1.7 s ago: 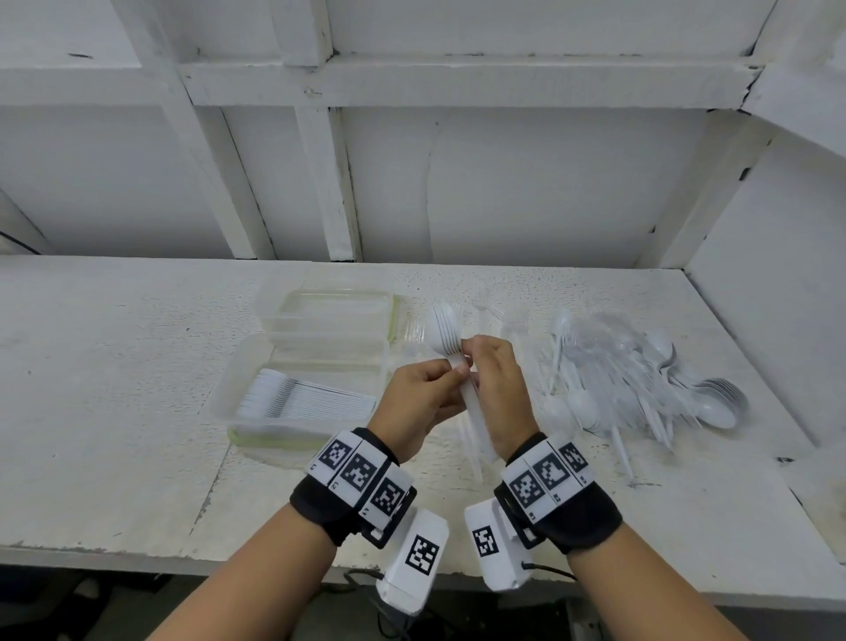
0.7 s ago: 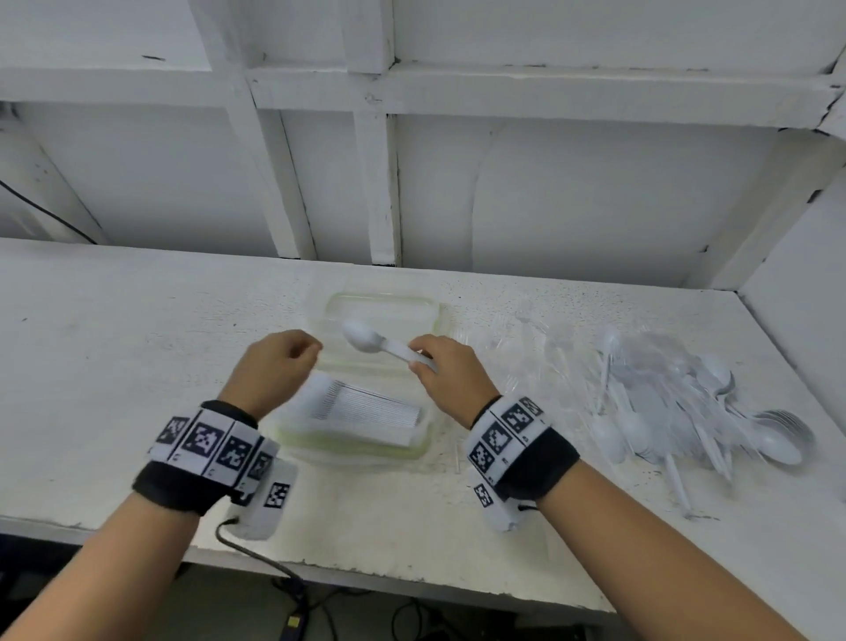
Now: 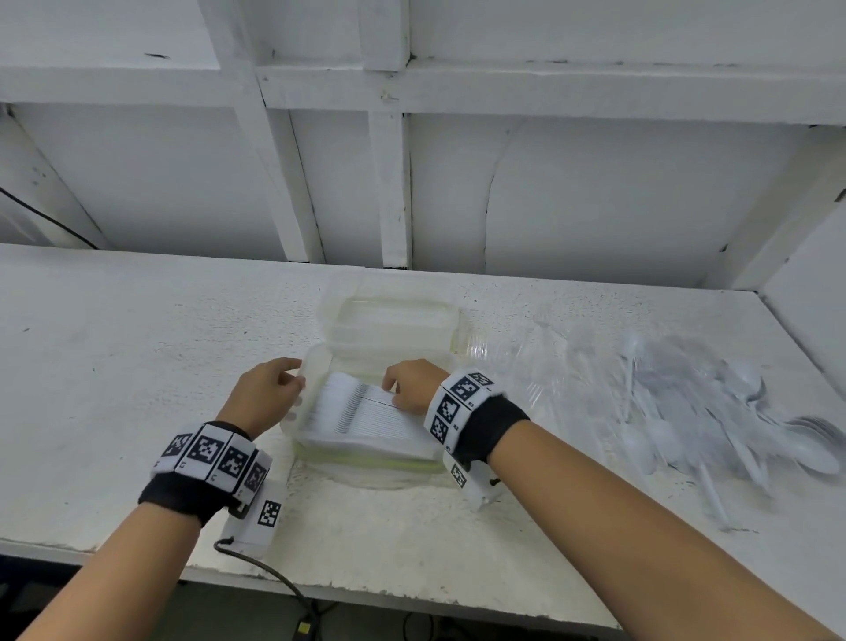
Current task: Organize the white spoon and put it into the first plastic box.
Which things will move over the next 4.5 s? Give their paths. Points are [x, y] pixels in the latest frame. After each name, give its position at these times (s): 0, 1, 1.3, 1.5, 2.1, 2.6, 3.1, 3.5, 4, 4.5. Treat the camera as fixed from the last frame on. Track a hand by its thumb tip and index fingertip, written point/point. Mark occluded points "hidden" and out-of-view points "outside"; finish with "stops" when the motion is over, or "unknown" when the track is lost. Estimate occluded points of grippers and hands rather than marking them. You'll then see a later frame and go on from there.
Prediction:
bunch of white plastic spoons: hidden hidden hidden hidden [646, 364] [578, 334] [626, 369] [667, 439] [677, 448] [578, 329]
few white plastic spoons: hidden hidden hidden hidden hidden [649, 442] [750, 375] [733, 370] [747, 363] [626, 356]
left hand: [299, 377]/[300, 362] [635, 426]/[641, 416] [639, 452]/[633, 432] [635, 464]/[633, 426] [655, 361]/[643, 364] [592, 303]/[592, 305] [617, 371]/[621, 378] [635, 439]/[651, 431] [665, 436]/[676, 424] [591, 320]/[597, 333]
right hand: [396, 394]/[385, 383] [682, 464]/[665, 446] [686, 476]/[671, 453] [673, 469]/[658, 448] [672, 452]/[645, 402] [649, 457]/[619, 415] [774, 350]/[756, 348] [729, 388]/[715, 375] [744, 380]/[717, 378] [619, 359]/[639, 382]

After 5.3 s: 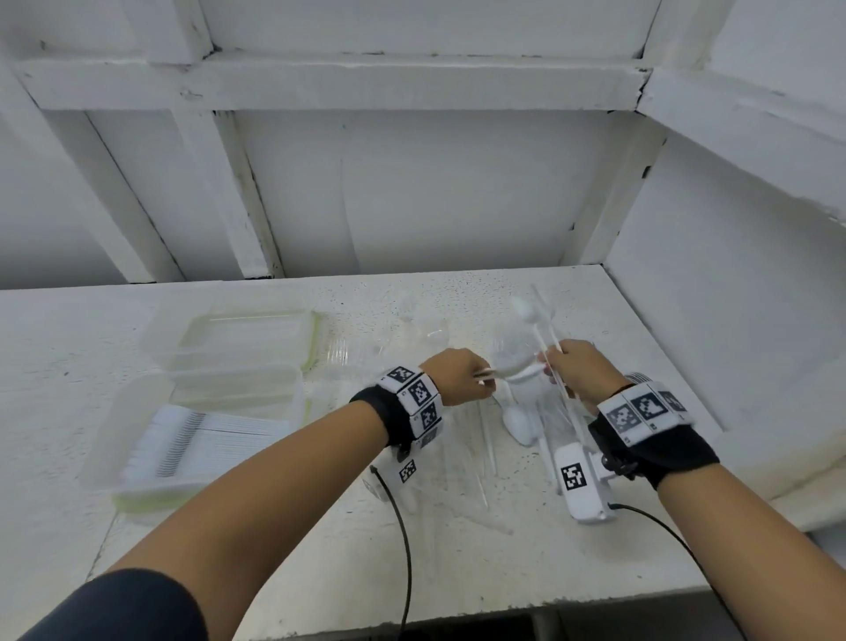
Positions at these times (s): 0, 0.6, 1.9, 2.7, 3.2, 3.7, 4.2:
bunch of white plastic spoons: [500, 373] [481, 387] [399, 333] [362, 353] [332, 364] [297, 375] [288, 370]
few white plastic spoons: [539, 330] [525, 330] [468, 365] [481, 307] [388, 348] [363, 385] [412, 359]
left hand: [491, 382]/[477, 393] [468, 401]/[454, 402] [400, 353]/[399, 349] [395, 352]/[377, 379] [351, 392]/[331, 408] [328, 370]/[332, 403] [330, 376]/[341, 379]
right hand: [552, 352]/[540, 366] [534, 347]/[522, 355] [496, 377]/[500, 383] [448, 328]/[444, 332] [409, 369]/[414, 372] [370, 404]/[368, 425] [403, 375]/[389, 360]

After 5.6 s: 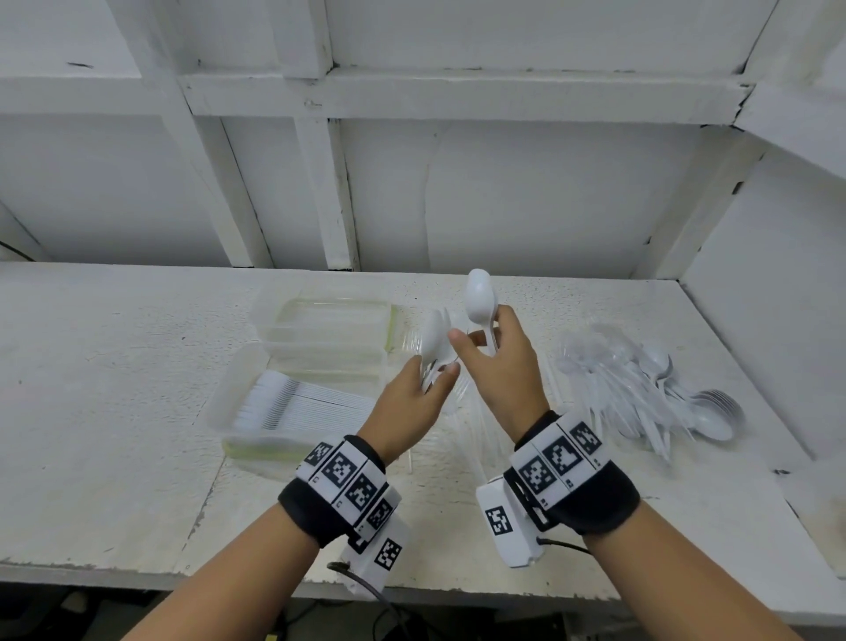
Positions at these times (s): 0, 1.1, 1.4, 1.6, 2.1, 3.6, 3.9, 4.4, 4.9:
bunch of white plastic spoons: [432, 354] [440, 380] [447, 385] [450, 389] [449, 375] [338, 350] [309, 360] [302, 377] hidden
left hand: [459, 354]/[455, 349] [437, 371]/[450, 390] [443, 378]/[469, 394] [450, 383]/[480, 397] [455, 371]/[466, 380] [275, 344]/[277, 354] [269, 369]/[276, 369] [261, 367]/[266, 375] [311, 344]/[313, 341]
right hand: [454, 324]/[473, 313] [470, 330]/[470, 331] [471, 332]/[476, 312] [469, 332]/[474, 306] [465, 342]/[457, 337] [372, 354]/[369, 343] [353, 354]/[344, 350] [330, 377]/[337, 373] [366, 344]/[359, 336]

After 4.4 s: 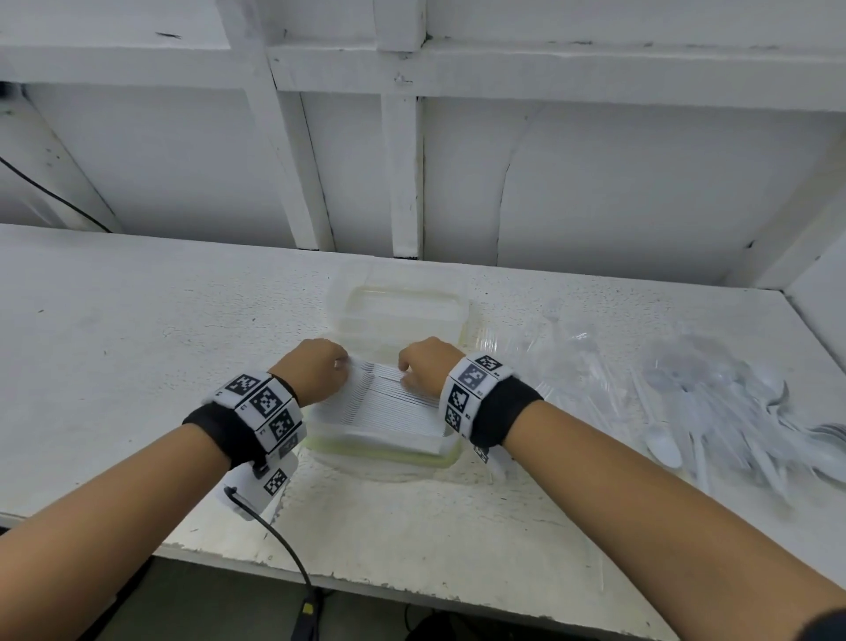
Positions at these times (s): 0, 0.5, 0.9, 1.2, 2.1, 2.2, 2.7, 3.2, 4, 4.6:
bunch of white plastic spoons: [657, 436] [658, 435] [659, 435] [659, 434] [620, 317] [604, 319] [584, 332] [621, 357] [660, 379] [676, 395]
few white plastic spoons: hidden hidden hidden hidden hidden hidden [688, 416] [702, 399] [719, 415] [722, 388]
heap of clear plastic cutlery: [703, 390] [703, 390] [703, 390] [703, 390] [732, 405] [726, 403] [821, 412] stops
left hand: [339, 358]/[341, 366] [396, 340]/[395, 336] [649, 392]/[646, 396] [638, 439]/[654, 429] [619, 296]/[629, 310] [608, 318]/[612, 315] [574, 346]/[584, 352] [613, 367]/[606, 384] [647, 402]/[646, 415] [651, 411]/[644, 426]
right hand: [405, 374]/[410, 369] [455, 345]/[444, 335] [648, 414]/[633, 401] [709, 448]/[693, 438] [642, 443]/[643, 412] [620, 445]/[616, 417] [707, 404]/[734, 438] [692, 407]/[703, 427] [731, 397]/[719, 413] [713, 405]/[719, 431]

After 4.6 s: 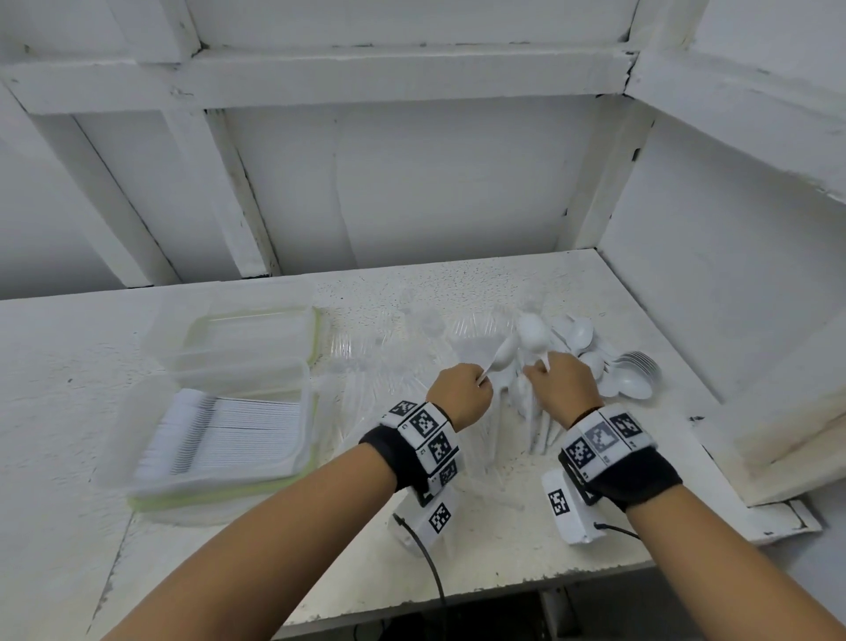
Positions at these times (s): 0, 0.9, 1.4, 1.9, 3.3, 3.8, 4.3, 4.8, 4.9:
bunch of white plastic spoons: [497, 359] [455, 357] [447, 352] [459, 361] [528, 392] [435, 371] [368, 357] [380, 352] [379, 353]
few white plastic spoons: [537, 344] [530, 370] [510, 385] [501, 394] [560, 342] [515, 332] [428, 355] [419, 370] [415, 369]
left hand: [484, 378]/[475, 395] [443, 374]/[445, 382] [441, 365]/[442, 380] [454, 373]/[448, 389] [512, 417]/[506, 414] [443, 394]/[439, 396] [403, 371]/[395, 376] [395, 376]/[399, 390] [393, 374]/[392, 392]
right hand: [533, 360]/[540, 382] [519, 380]/[540, 399] [506, 412]/[519, 416] [502, 420]/[517, 423] [562, 357]/[553, 375] [508, 348]/[496, 351] [410, 361]/[403, 367] [403, 358]/[391, 375] [401, 363]/[391, 376]

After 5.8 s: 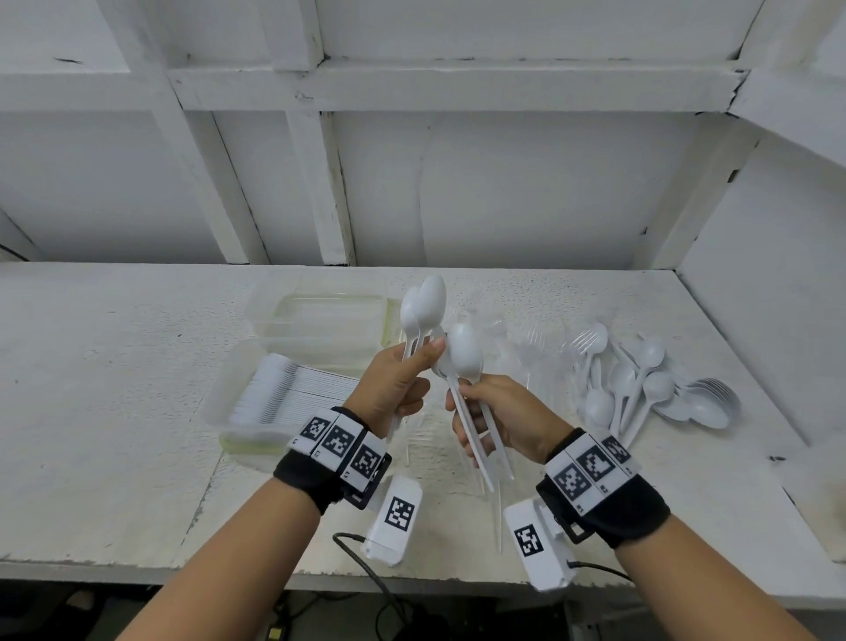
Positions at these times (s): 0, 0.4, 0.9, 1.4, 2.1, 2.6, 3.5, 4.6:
bunch of white plastic spoons: [418, 333] [414, 330] [424, 331] [434, 328] [447, 335] [443, 338] [454, 404] [371, 350]
few white plastic spoons: [471, 390] [468, 373] [464, 396] [476, 392] [491, 351] [482, 360] hidden hidden
left hand: [441, 338]/[435, 354] [446, 337]/[446, 342] [452, 345]/[448, 356] [466, 347]/[476, 346] [448, 340]/[446, 363] [443, 345]/[459, 346] [446, 315]/[466, 325] [338, 295]/[359, 319]
right hand: [455, 380]/[448, 407] [475, 342]/[478, 330] [472, 363]/[447, 357] [459, 356]/[448, 381] [486, 318]/[480, 318] [484, 330]/[468, 336] [429, 355]/[427, 389] [381, 357]/[376, 334]

